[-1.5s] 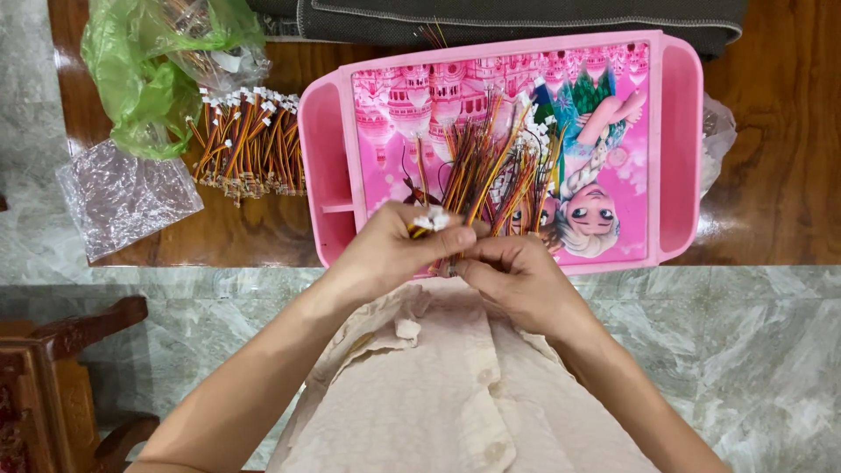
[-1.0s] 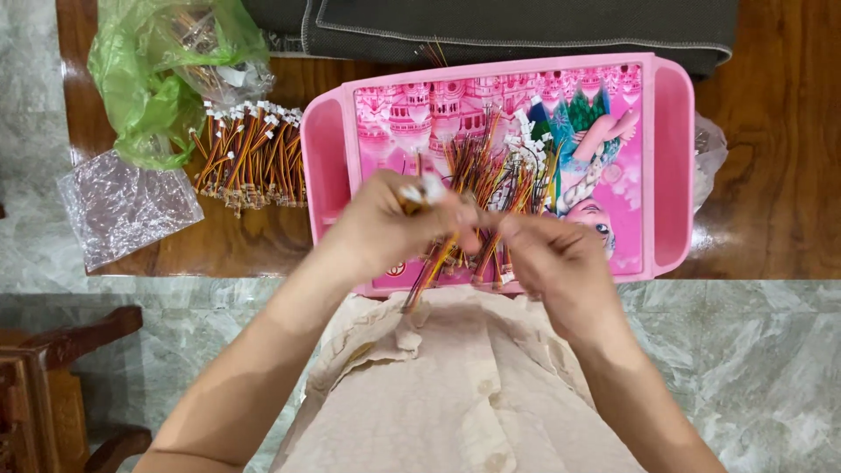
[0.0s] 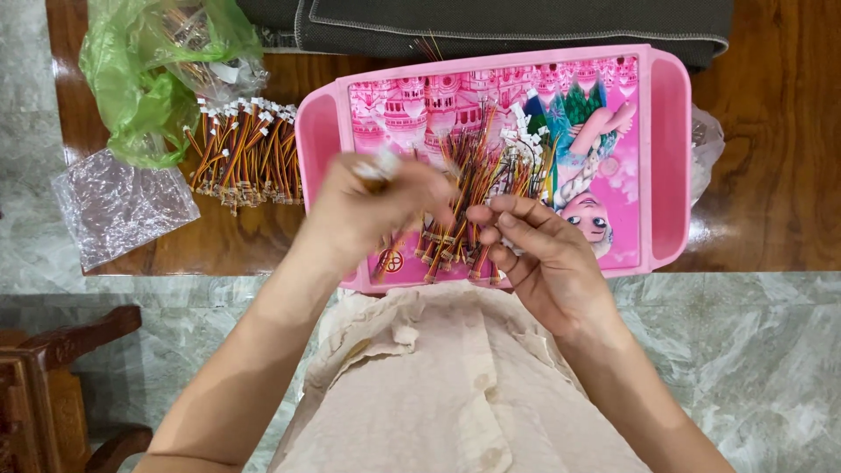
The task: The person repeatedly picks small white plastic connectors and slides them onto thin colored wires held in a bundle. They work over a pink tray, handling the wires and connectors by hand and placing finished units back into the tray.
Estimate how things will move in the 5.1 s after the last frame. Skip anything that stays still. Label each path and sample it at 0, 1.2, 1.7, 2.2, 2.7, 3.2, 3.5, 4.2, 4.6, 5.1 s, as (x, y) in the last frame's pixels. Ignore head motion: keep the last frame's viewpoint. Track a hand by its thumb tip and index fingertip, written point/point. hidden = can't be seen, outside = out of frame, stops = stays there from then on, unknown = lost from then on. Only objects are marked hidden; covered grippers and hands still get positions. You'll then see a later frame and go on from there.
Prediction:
bundle of colored wires with white connectors: (372, 187) (425, 228) (410, 230) (410, 232) (416, 231) (410, 228) (416, 228) (412, 227) (421, 229) (422, 234)
thin colored wire set: (401, 239) hidden (400, 269) (401, 270) (402, 268) (399, 266) (401, 263) (398, 262) hidden hidden
small white plastic connector: hidden (499, 243) (487, 247) (485, 248) (482, 249) (483, 250) (477, 250) (477, 252) (476, 248) (483, 238)
left hand: (447, 193)/(453, 188) (484, 255)/(486, 251) (474, 261)/(477, 256) (471, 263)/(474, 258) (465, 256)/(466, 260) (467, 262)/(472, 259) (459, 258)/(463, 259) (463, 255)/(462, 257) (456, 253)/(454, 259) (458, 243)/(460, 255)
right hand: (501, 223)/(491, 203) (492, 248)/(485, 222) (501, 251)/(490, 230) (493, 257)/(486, 232) (496, 251)/(489, 232) (490, 253)/(482, 232) (485, 251)/(478, 232) (480, 248)/(478, 231) (484, 251)/(479, 234) (489, 231)/(486, 219)

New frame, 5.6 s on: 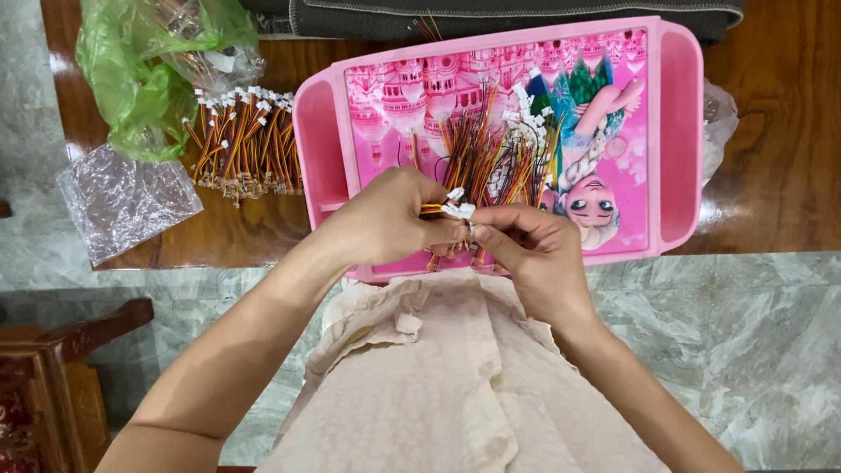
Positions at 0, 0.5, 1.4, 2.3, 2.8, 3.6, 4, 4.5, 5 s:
bundle of colored wires with white connectors: (418, 214) (412, 208) (422, 210) (419, 202) (439, 224) (456, 258) (418, 224) (432, 237) (417, 212)
thin colored wire set: hidden hidden hidden hidden (519, 213) (503, 212) (476, 222) (472, 282) (429, 257)
left hand: (453, 231)/(449, 239) (457, 227)/(462, 225) (455, 216)/(456, 219) (457, 210)/(438, 203) (485, 209)/(479, 220) (516, 241)/(509, 241) (461, 185)/(466, 183) (502, 232)/(506, 238) (481, 209)/(481, 206)
right hand: (476, 229)/(472, 218) (476, 223)/(474, 207) (474, 219)/(474, 205) (577, 184)/(575, 176) (534, 236)/(531, 249) (517, 264)/(502, 272) (491, 279)/(497, 309) (525, 222)/(508, 227) (515, 216)/(488, 180)

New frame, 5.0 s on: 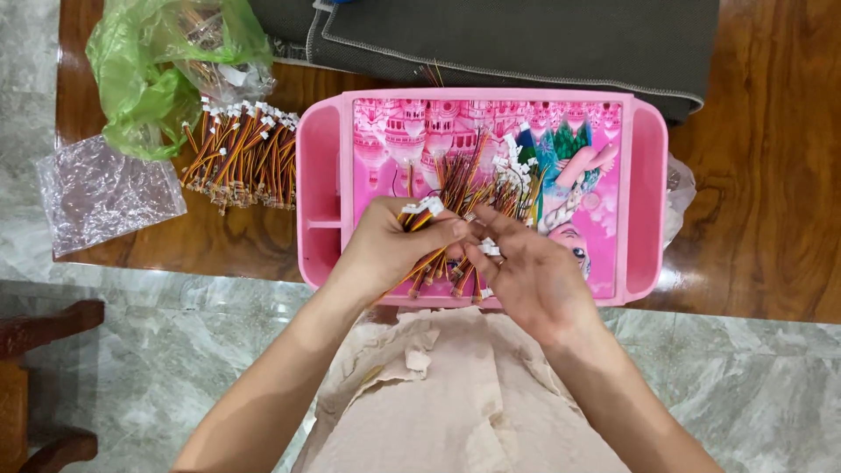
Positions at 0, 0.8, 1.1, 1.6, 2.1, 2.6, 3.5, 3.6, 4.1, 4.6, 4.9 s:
bundle of colored wires with white connectors: (407, 229) (423, 243) (422, 240) (427, 236) (430, 240) (433, 242) (440, 233) (444, 238) (443, 238) (434, 230) (405, 255)
thin colored wire set: (414, 272) (431, 277) (421, 278) (420, 276) (420, 278) (421, 279) hidden hidden hidden hidden hidden
left hand: (467, 232)/(467, 229) (489, 261)/(485, 262) (481, 259)/(478, 260) (485, 262)/(482, 260) (481, 270)/(478, 268) (485, 272)/(479, 270) (475, 254)/(476, 261) (472, 253)/(474, 262) (472, 251)/(479, 245) (452, 242)/(470, 228) (437, 264)/(433, 245)
right hand: (497, 243)/(475, 209) (504, 240)/(493, 234) (504, 246)/(492, 238) (501, 256)/(493, 240) (502, 261)/(494, 245) (501, 261)/(496, 244) (504, 250)/(501, 239) (497, 253)/(495, 239) (491, 250)/(490, 236) (490, 230)/(489, 214) (503, 241)/(496, 241)

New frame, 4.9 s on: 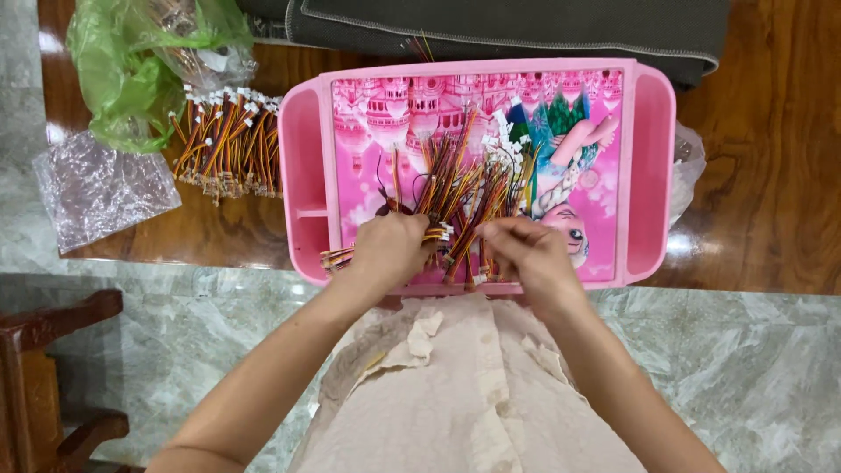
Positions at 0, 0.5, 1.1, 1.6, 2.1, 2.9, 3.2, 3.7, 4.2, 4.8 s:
bundle of colored wires with white connectors: (392, 244) (400, 240) (401, 223) (423, 230) (418, 229) (426, 242) (426, 243) (427, 236) (430, 237) (439, 236)
thin colored wire set: hidden (458, 236) (435, 243) (428, 275) (416, 271) (427, 279) (431, 282) (416, 280) (415, 280) hidden
small white plastic connector: hidden hidden hidden hidden (489, 224) (490, 246) (490, 252) (490, 259) (486, 260) (492, 244)
left hand: (425, 253)/(421, 234) (465, 251)/(450, 252) (447, 192)/(448, 192) (483, 238)/(475, 253) (477, 241)/(471, 255) (490, 270)/(482, 278) (496, 277)/(482, 284) (476, 276)/(461, 279) (468, 278)/(458, 278) (482, 257)/(476, 269)
right hand: (490, 229)/(484, 228) (448, 254)/(446, 262) (438, 319)/(430, 322) (490, 206)/(484, 213) (500, 243)/(488, 211) (497, 243)/(482, 236) (500, 252)/(486, 239) (502, 260)/(493, 243) (500, 260)/(490, 245) (494, 244)/(488, 238)

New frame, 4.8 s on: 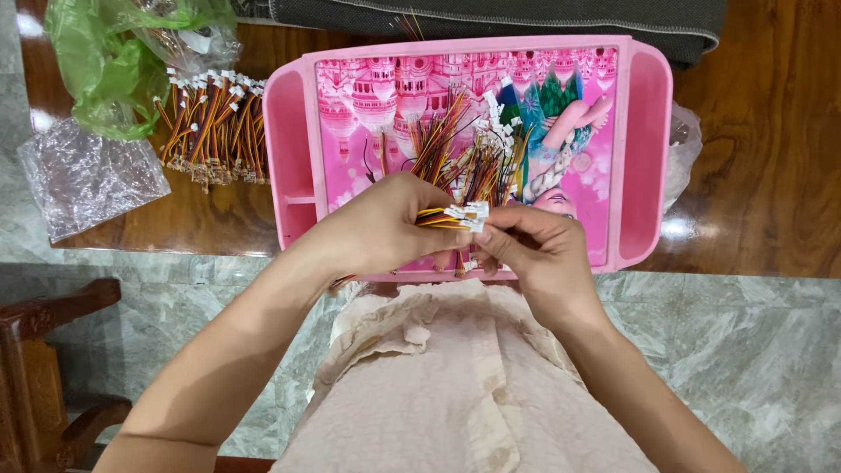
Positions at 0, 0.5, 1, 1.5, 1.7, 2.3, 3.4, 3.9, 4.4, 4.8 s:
bundle of colored wires with white connectors: (420, 221) (418, 213) (396, 202) (419, 215) (410, 226) (414, 210) (394, 184) (395, 196) (408, 219) (381, 246)
thin colored wire set: hidden hidden hidden (472, 202) (471, 214) (476, 205) (405, 234) (407, 235) (418, 258) (399, 285)
small white plastic connector: hidden hidden hidden hidden hidden hidden hidden (486, 207) (469, 229) (448, 252)
left hand: (465, 242)/(459, 255) (449, 231)/(449, 237) (412, 222)/(419, 199) (469, 225)/(458, 224) (475, 222)/(466, 244) (485, 211)/(478, 206) (463, 198)/(465, 198) (462, 199)/(459, 201) (482, 240)/(477, 235) (447, 261)/(456, 264)
right hand: (478, 229)/(472, 223) (472, 226)/(467, 218) (523, 188)/(513, 179) (462, 238)/(454, 256) (475, 242)/(473, 256) (463, 252)/(468, 277) (494, 174)/(488, 221) (486, 219)/(473, 170) (474, 228)/(464, 210) (455, 259)/(434, 236)

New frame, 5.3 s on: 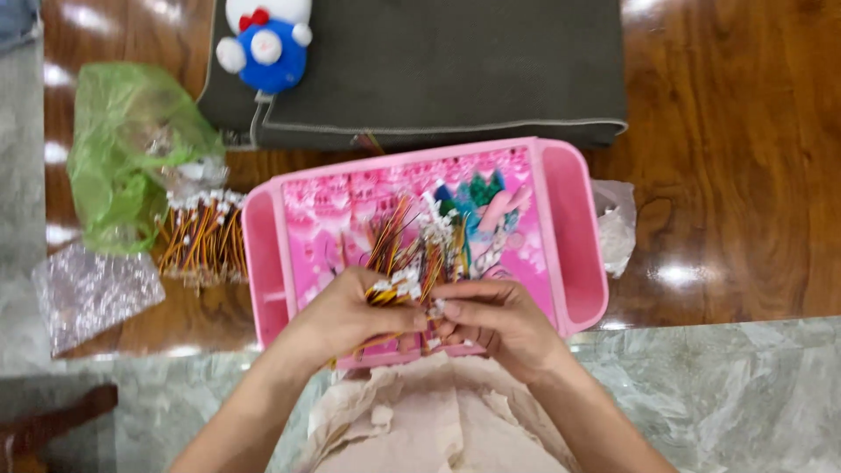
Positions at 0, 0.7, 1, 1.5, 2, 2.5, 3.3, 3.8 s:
bundle of colored wires with white connectors: (376, 297) (398, 292) (404, 294) (404, 295) (403, 301) (403, 300) (396, 306) (395, 310)
small white plastic connector: (436, 309) (447, 306) (445, 304) (443, 306) (448, 309) (445, 310) (452, 293) (449, 294)
left hand: (433, 327)/(428, 327) (424, 324)/(424, 325) (429, 316)/(421, 312) (431, 320)/(426, 321) (431, 314)/(428, 326) (424, 317)/(422, 326) (426, 321)/(426, 287) (421, 328)/(419, 307)
right hand: (448, 314)/(438, 292) (459, 310)/(449, 292) (453, 313)/(449, 298) (451, 309)/(446, 295) (455, 309)/(449, 296) (450, 314)/(445, 300) (461, 296)/(455, 280) (458, 296)/(452, 280)

